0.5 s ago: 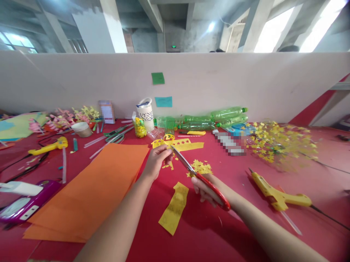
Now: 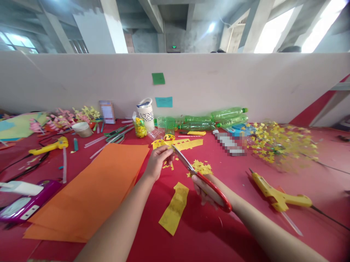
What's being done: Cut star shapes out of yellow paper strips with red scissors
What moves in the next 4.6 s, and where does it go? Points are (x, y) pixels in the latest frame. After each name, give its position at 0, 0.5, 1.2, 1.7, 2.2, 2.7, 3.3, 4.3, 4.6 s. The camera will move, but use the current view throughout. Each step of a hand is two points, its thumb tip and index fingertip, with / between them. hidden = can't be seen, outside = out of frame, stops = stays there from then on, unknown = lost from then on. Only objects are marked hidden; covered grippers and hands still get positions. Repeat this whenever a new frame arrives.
narrow yellow paper strip: (188, 145) (189, 150) (175, 146) (172, 156) (172, 157) (172, 157) (172, 158) (176, 165) (176, 165)

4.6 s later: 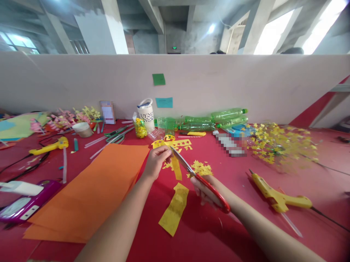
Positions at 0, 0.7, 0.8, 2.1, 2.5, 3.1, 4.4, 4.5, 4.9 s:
red-handled scissors: (196, 175) (209, 162) (212, 160) (198, 173) stops
narrow yellow paper strip: (176, 165) (198, 173) (199, 169) (173, 156) (170, 158) (171, 158) (169, 159) (170, 159) (178, 158)
left hand: (171, 151)/(171, 157) (187, 160)/(188, 166) (187, 162)/(187, 169) (174, 150)/(172, 153) (172, 149)/(171, 154) (174, 150)/(174, 155) (173, 150)/(172, 156) (173, 150)/(172, 155) (173, 151)/(170, 159)
right hand: (188, 180)/(200, 195) (199, 171)/(205, 178) (201, 169)/(207, 176) (190, 181)/(205, 186) (190, 183)/(205, 188) (189, 183)/(202, 189) (190, 176)/(202, 189) stops

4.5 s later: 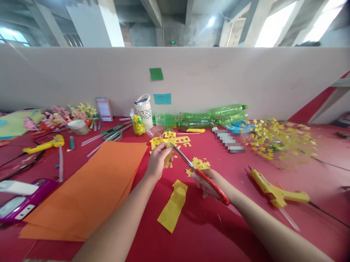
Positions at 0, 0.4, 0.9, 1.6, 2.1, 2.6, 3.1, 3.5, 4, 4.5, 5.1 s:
red-handled scissors: (197, 171) (197, 171) (195, 172) (196, 171) (195, 172) (195, 172) (200, 162) (196, 171) stops
narrow yellow paper strip: (168, 156) (177, 155) (178, 156) (176, 157) (164, 156) (165, 156) (173, 141) (159, 150) (156, 148) (155, 148) (154, 145)
left hand: (171, 147)/(170, 153) (171, 148)/(168, 157) (172, 149)/(169, 158) (171, 149)/(167, 157) (168, 145)/(167, 149) (168, 147)/(168, 152) (164, 146)/(164, 146) (171, 146)/(173, 156) (166, 145)/(168, 152) stops
right hand: (188, 173)/(200, 186) (189, 173)/(198, 187) (189, 174)/(196, 189) (188, 173)/(199, 190) (187, 174)/(199, 190) (187, 174)/(198, 189) (197, 164)/(199, 183) (188, 171)/(198, 188) (189, 175)/(197, 190) (190, 173)/(200, 191) (188, 176)/(202, 192)

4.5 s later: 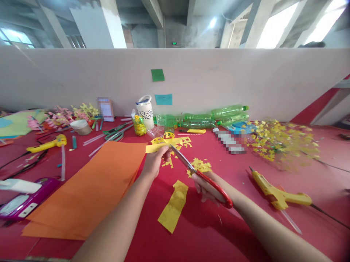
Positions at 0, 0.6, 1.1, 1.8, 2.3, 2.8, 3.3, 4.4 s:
narrow yellow paper strip: (156, 148) (155, 146) (159, 151) (163, 155) (162, 155) (162, 155) (159, 140) (160, 136)
left hand: (168, 146)/(170, 152) (167, 147)/(168, 153) (168, 146)/(171, 152) (171, 147)/(173, 157) (171, 147)/(173, 158) (171, 147)/(175, 157) (168, 145)/(170, 151) (168, 146)/(168, 152)

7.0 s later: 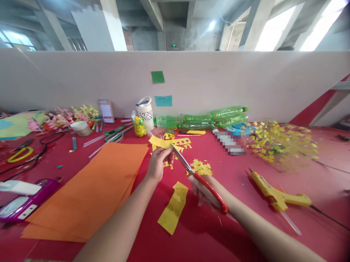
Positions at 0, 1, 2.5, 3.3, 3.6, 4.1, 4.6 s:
narrow yellow paper strip: (161, 143) (170, 137) (178, 140) (178, 142) (178, 141) (172, 137) (172, 136)

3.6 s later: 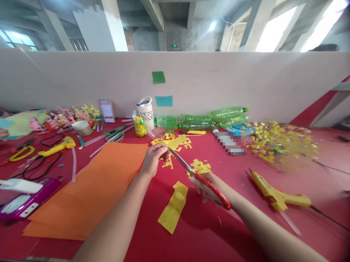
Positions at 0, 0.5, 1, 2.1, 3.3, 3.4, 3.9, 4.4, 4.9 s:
narrow yellow paper strip: (178, 141) (173, 137) (173, 136) (173, 137) (177, 153) (177, 153) (176, 154) (175, 154) (182, 149)

